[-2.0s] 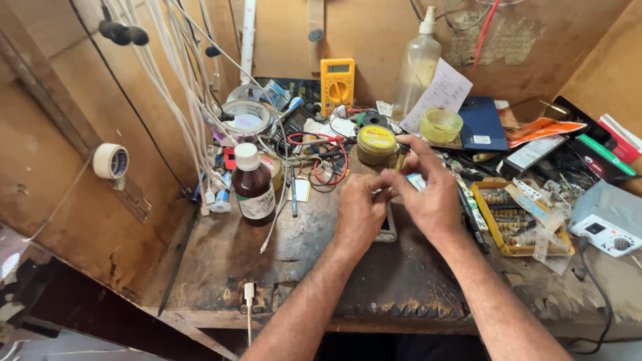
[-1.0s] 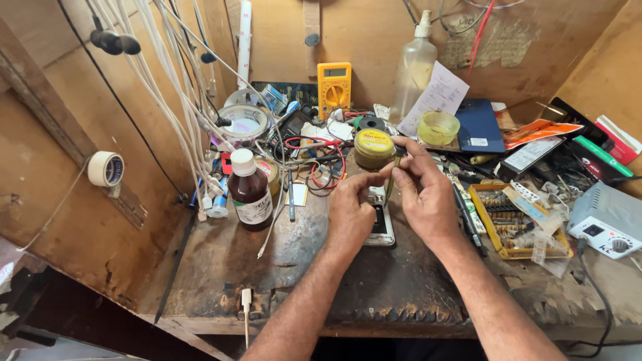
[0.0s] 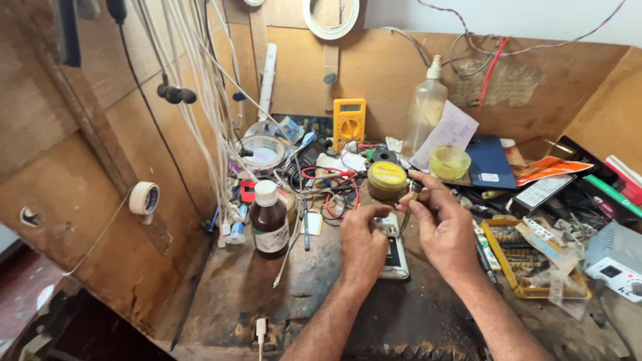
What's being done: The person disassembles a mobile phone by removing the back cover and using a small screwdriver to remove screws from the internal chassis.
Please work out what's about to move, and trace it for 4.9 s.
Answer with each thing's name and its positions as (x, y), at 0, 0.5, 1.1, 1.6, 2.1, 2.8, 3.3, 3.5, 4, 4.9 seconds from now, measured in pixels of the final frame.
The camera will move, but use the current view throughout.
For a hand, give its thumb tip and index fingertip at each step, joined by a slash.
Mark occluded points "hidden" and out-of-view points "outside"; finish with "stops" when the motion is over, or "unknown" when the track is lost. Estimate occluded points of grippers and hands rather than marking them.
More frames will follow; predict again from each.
small brass screwdriver: (409, 209) (419, 208) (417, 226) (400, 229) (397, 230) (419, 221) (425, 220) (436, 211) (410, 216) (405, 233)
left hand: (372, 224)/(387, 209) (368, 224)/(380, 208) (374, 219)/(381, 208) (374, 220)/(381, 208) (374, 220)/(381, 209) (375, 234)/(381, 209) (368, 228)/(378, 207) (362, 223)/(371, 199) (388, 282)/(359, 216) (384, 276)/(352, 212)
right hand: (409, 204)/(413, 175) (413, 208)/(423, 172) (408, 237)/(409, 231) (403, 240)/(404, 230) (403, 241)/(407, 230) (409, 228)/(417, 225) (418, 225)/(423, 221) (431, 217)/(426, 210) (406, 218)/(410, 203) (398, 236)/(415, 195)

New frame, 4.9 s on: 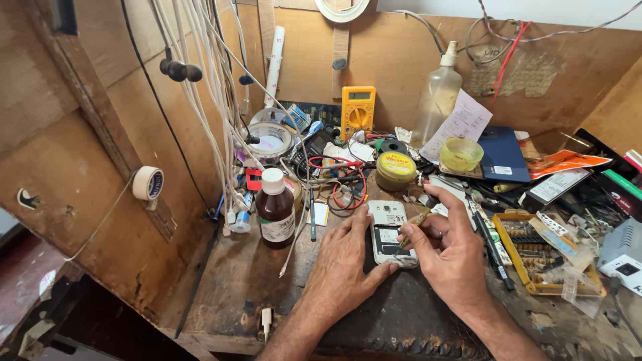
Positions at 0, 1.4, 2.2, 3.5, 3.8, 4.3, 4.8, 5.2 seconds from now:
left hand: (392, 269)/(360, 204) (392, 269)/(384, 232) (393, 270)/(386, 235) (400, 245)/(412, 226) (404, 241)/(411, 237) (406, 240)/(410, 233) (405, 239)/(404, 232) (402, 242)/(397, 233)
right hand: (407, 229)/(426, 187) (405, 237)/(422, 194) (405, 238)/(425, 195) (398, 235)/(416, 195) (408, 230)/(422, 196) (402, 230)/(415, 194) (402, 230)/(405, 196) (396, 230)/(408, 192)

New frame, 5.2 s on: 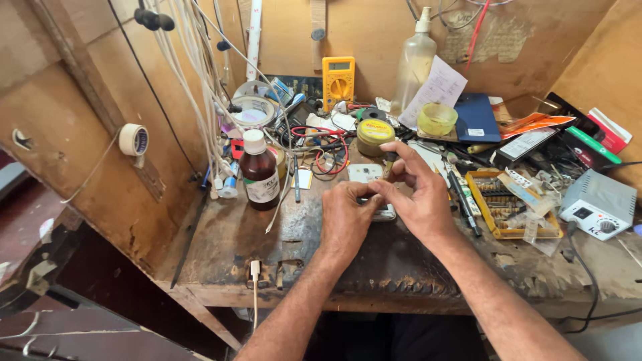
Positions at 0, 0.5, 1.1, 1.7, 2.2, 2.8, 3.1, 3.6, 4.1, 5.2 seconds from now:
small brass screwdriver: (386, 172) (388, 174) (386, 173) (383, 177) (386, 175) (387, 172) (387, 177) (388, 171) (389, 178) (400, 177)
left hand: (382, 195)/(377, 188) (380, 192)/(380, 188) (385, 198)/(384, 186) (385, 203)/(372, 198) (385, 196)/(383, 187) (387, 202)/(377, 196) (385, 202)/(374, 196) (355, 181)/(362, 167) (353, 181)/(362, 173) (352, 187)/(362, 179)
right hand: (376, 183)/(385, 145) (379, 185)/(389, 146) (377, 179)/(381, 142) (381, 181)/(383, 147) (376, 179)/(381, 145) (381, 182)/(384, 149) (386, 177)/(385, 146) (379, 173)/(384, 143) (390, 174)/(392, 142) (397, 174)/(399, 146)

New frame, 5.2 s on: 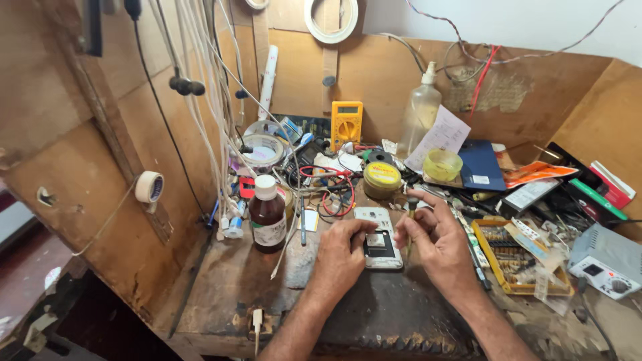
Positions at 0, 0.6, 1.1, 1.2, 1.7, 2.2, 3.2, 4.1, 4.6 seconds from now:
small brass screwdriver: (410, 227) (391, 247) (383, 250) (383, 251) (392, 243) (386, 247) (383, 252) (438, 227) (414, 243)
left hand: (361, 233)/(371, 226) (360, 231)/(371, 226) (365, 240)/(372, 227) (365, 240)/(371, 227) (366, 239)/(372, 226) (367, 240)/(372, 226) (366, 240)/(371, 227) (365, 238)/(372, 226) (355, 228)/(360, 215)
right hand: (407, 224)/(409, 196) (389, 263)/(391, 257) (385, 261)/(391, 249) (385, 262)/(392, 251) (388, 254)/(396, 246) (388, 260)/(392, 250) (386, 262)/(391, 249) (422, 225)/(432, 232) (396, 244)/(407, 235)

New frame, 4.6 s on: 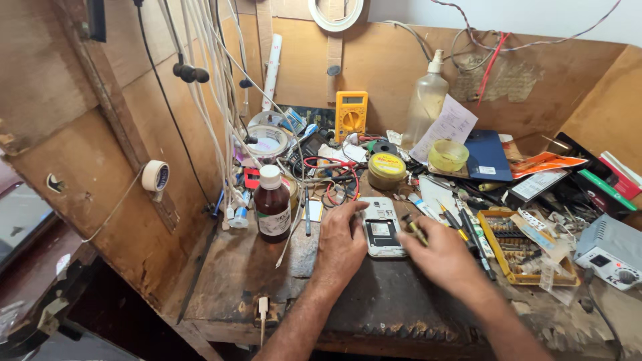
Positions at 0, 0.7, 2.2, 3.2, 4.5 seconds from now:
small brass screwdriver: (417, 234) (410, 228) (443, 224) (424, 231) (418, 225)
left hand: (358, 219)/(363, 205) (351, 218)/(355, 199) (400, 269)/(392, 228) unknown
right hand: (399, 235)/(410, 226) (376, 251)/(416, 238) (430, 227)/(462, 192) (412, 236)/(439, 200) (402, 235)/(421, 197)

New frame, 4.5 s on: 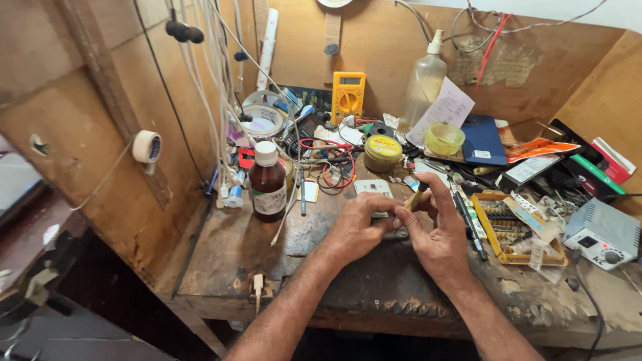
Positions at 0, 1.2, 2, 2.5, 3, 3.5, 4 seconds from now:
right hand: (396, 214)/(417, 176) (403, 213)/(420, 170) (408, 205)/(417, 170) (399, 208)/(422, 167) (406, 203)/(416, 172) stops

